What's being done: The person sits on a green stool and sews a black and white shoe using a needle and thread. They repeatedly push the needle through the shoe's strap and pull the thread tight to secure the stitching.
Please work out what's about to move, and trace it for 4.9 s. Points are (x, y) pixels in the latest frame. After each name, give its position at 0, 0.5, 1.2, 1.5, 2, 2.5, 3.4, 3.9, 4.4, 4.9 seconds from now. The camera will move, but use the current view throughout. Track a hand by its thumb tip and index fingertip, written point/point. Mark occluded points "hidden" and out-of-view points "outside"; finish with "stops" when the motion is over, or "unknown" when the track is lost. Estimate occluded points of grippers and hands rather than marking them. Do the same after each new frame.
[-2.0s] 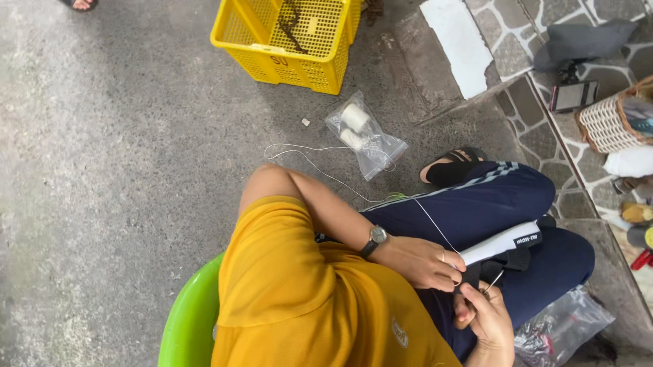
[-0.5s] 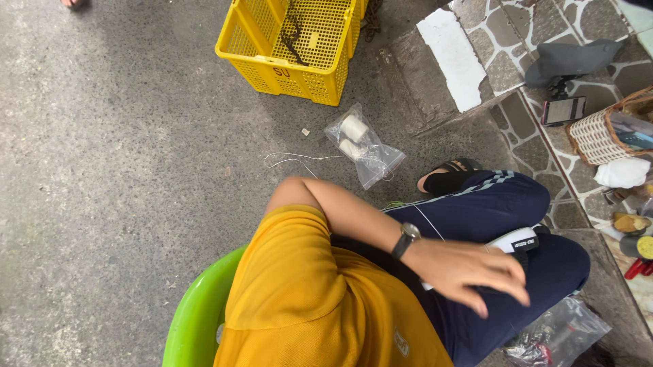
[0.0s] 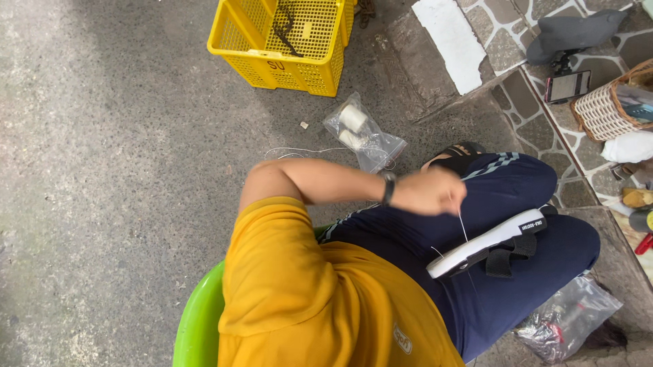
black and white sandal: (490, 250) (505, 248) (497, 244) (498, 246) (507, 240) (508, 239) (492, 256) stops
sewing awl with wooden handle: hidden hidden (487, 273) (483, 283) hidden hidden (513, 297) (512, 322) (494, 311) (489, 311)
white thread: (462, 224) (443, 210) (443, 210) (443, 210) (443, 210) (443, 210) (427, 266) (427, 261) (471, 226) (448, 198)
left hand: (460, 213)/(456, 206) (477, 290)/(469, 282) (439, 291)/(435, 287) (435, 307)/(437, 300) (488, 274)/(516, 257) (466, 275)/(477, 260) (469, 248)/(447, 258) (526, 248)/(502, 268) (509, 192)/(497, 199) (448, 275)/(475, 236)

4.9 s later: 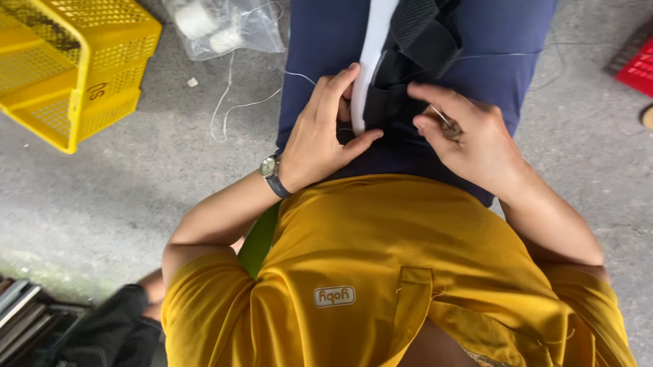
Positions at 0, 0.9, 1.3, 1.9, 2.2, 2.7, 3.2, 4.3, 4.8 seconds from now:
black and white sandal: (400, 51) (398, 19) (396, 32) (396, 28) (394, 24) (400, 16) (401, 2) (407, 15) (406, 12)
sewing awl with wooden handle: (449, 126) (451, 108) (394, 140) (377, 93) (366, 84) hidden hidden (444, 94) (446, 90)
left hand: (379, 134)/(354, 69) (352, 116)/(341, 65) (345, 118)/(339, 69) (344, 112)/(338, 63) (344, 111)/(338, 60) (358, 115)/(360, 65) (380, 114)/(379, 51) (391, 112)/(391, 47) (389, 110)/(389, 49)
right hand: (418, 124)/(414, 91) (430, 128)/(422, 82) (403, 146)/(369, 108) (401, 110)/(375, 85) (393, 97)/(360, 74) (412, 113)/(395, 90) (435, 100)/(406, 81) (432, 98)/(430, 59) (433, 94)/(430, 58)

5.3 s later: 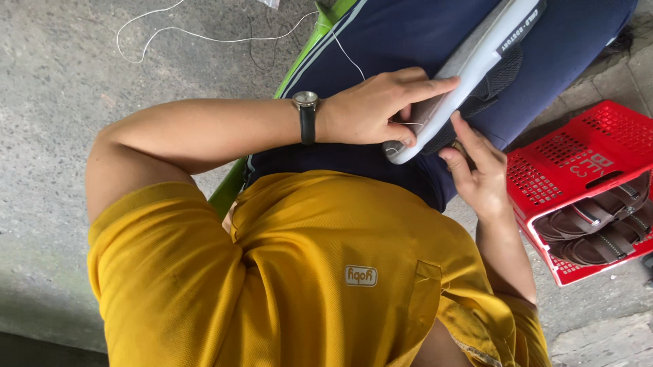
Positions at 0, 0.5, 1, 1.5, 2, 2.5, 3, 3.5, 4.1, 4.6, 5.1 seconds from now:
black and white sandal: (471, 73) (468, 71) (501, 71) (513, 81) (503, 84) (514, 73) (501, 71) (269, 111) (286, 107) (286, 107) (472, 51)
sewing awl with wooden handle: (459, 149) (446, 147) (450, 152) (458, 145) (467, 137) (465, 104) (458, 97) (300, 151) (291, 165) (356, 160) (413, 154)
white thread: (347, 56) (347, 56) (347, 56) (403, 118) (381, 98) (464, 107) (459, 97) (259, 146) (225, 161) (282, 115) (360, 51)
left hand: (409, 145)/(457, 84) (400, 140)/(449, 79) (427, 156)/(425, 154) (380, 125)/(390, 90) (453, 143)/(482, 107) (478, 118)/(480, 105) (477, 108)/(469, 108) (253, 143)/(254, 148) (256, 167)/(252, 170) (405, 162)/(405, 151) (417, 138)/(454, 84)
right hand: (444, 150)/(458, 118) (434, 144)/(452, 114) (434, 150)/(450, 123) (465, 156)/(482, 124) (481, 170)/(467, 127) (455, 137)/(481, 102) (447, 132)/(472, 96) (304, 171)/(291, 130) (296, 167)/(289, 160) (449, 170)/(432, 162) unknown

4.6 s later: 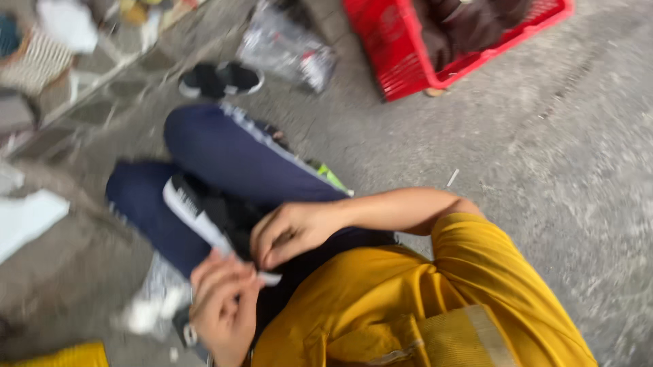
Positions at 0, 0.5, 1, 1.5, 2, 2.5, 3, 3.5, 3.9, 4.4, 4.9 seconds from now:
black and white sandal: (214, 224) (241, 179) (254, 170) (254, 170) (254, 170) (254, 170) (259, 172) (245, 168) (248, 166) (256, 171) (254, 170)
sewing awl with wooden handle: (267, 283) (297, 237) (325, 195) (346, 192) (333, 191) (318, 167) (318, 175) (335, 165) (304, 212) (275, 208) (254, 208)
white thread: (225, 298) (209, 241) (249, 233) (215, 205) (204, 223) (252, 225) (253, 220) (175, 209) stops
thin black thread: (387, 116) (365, 124) (342, 134) (314, 170) (288, 204) (283, 188) (277, 198) (293, 166) (307, 161) stops
left hand: (264, 275)/(255, 272) (284, 231)/(254, 202) (258, 247)/(245, 253) (183, 178)/(204, 179) (144, 202)/(181, 204) (250, 237)/(244, 246) (268, 233)/(239, 222) (255, 216)/(201, 193) (272, 232)/(232, 196) (265, 232)/(238, 195) (264, 233)/(236, 195)

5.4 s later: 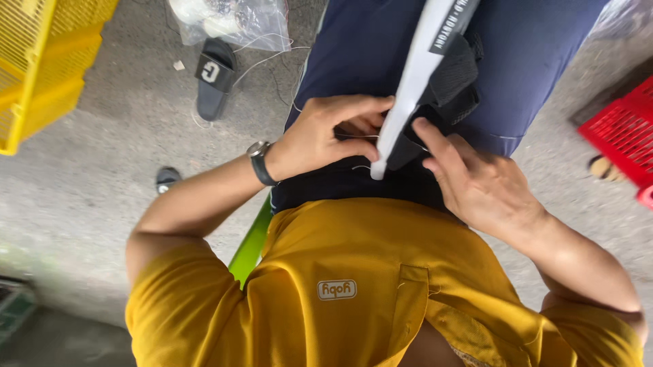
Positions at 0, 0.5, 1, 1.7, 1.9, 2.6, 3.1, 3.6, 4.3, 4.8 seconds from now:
black and white sandal: (428, 76) (433, 67) (427, 61) outside outside (431, 102) (438, 79) (440, 69) (428, 73) (415, 96)
sewing awl with wooden handle: (417, 136) (447, 145) (454, 148) (219, 87) (218, 82) (446, 146) (473, 118) (452, 113) (468, 165) (459, 166)
white thread: (362, 137) (362, 137) (362, 137) (362, 137) (362, 137) (385, 151) (448, 122) (431, 141) (334, 120) (323, 128)
left hand: (382, 159)/(394, 94) (398, 162)/(419, 64) (406, 158)/(411, 62) (204, 109)/outside (198, 110)/(72, 1) (389, 153)/(380, 135) (431, 146)/(432, 114) (431, 134)/(415, 139) (435, 172)/(421, 164) (400, 163)/(404, 115)
right hand: (430, 160)/(411, 128) (437, 151)/(445, 120) (439, 147)/(449, 113) (209, 84)/(184, 58) (206, 83)/(184, 51) (433, 145)/(432, 125) (492, 131)/(477, 125) (475, 130)/(461, 106) (449, 156)/(445, 145) outside/(648, 205)

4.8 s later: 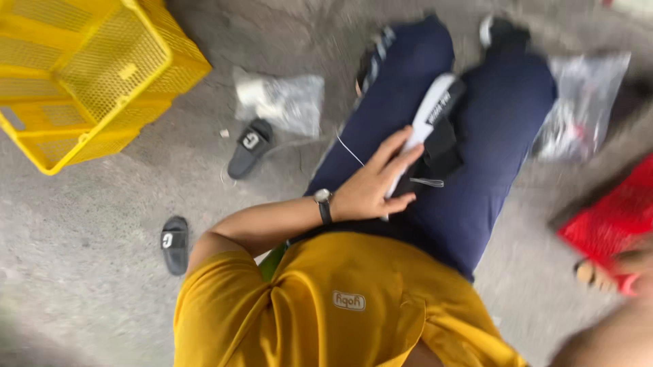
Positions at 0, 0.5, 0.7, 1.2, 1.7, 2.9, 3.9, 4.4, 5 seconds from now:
black and white sandal: (428, 138) (439, 130) (439, 130) (439, 130) (439, 130) (432, 134) (450, 121) (452, 128) (426, 123)
sewing awl with wooden handle: (469, 197) (461, 202) (459, 203) (478, 207) (510, 183) (415, 168) (448, 170) (469, 186) (435, 170)
white thread: (351, 152) (385, 160) (385, 163) (395, 132) (372, 140) (318, 119) stops
thin black thread: hidden (516, 164) (516, 164) (433, 167) (475, 166) (498, 178) hidden hidden hidden
left hand: (415, 191)/(422, 143) (390, 175)/(373, 154) (381, 160)/(375, 180) (406, 41)/(410, 79) (389, 77)/(374, 44) (393, 182)/(403, 135) (420, 188)/(428, 125) (427, 194)/(437, 132) (403, 187)/(410, 129)
right hand: outside/(651, 243) (528, 210)/(550, 171) (454, 204)/(460, 169) (465, 194)/(446, 183) (490, 184)/(502, 163) (428, 191)/(424, 165) (454, 187)/(449, 161) (455, 192)/(464, 164) (420, 171)/(420, 167)

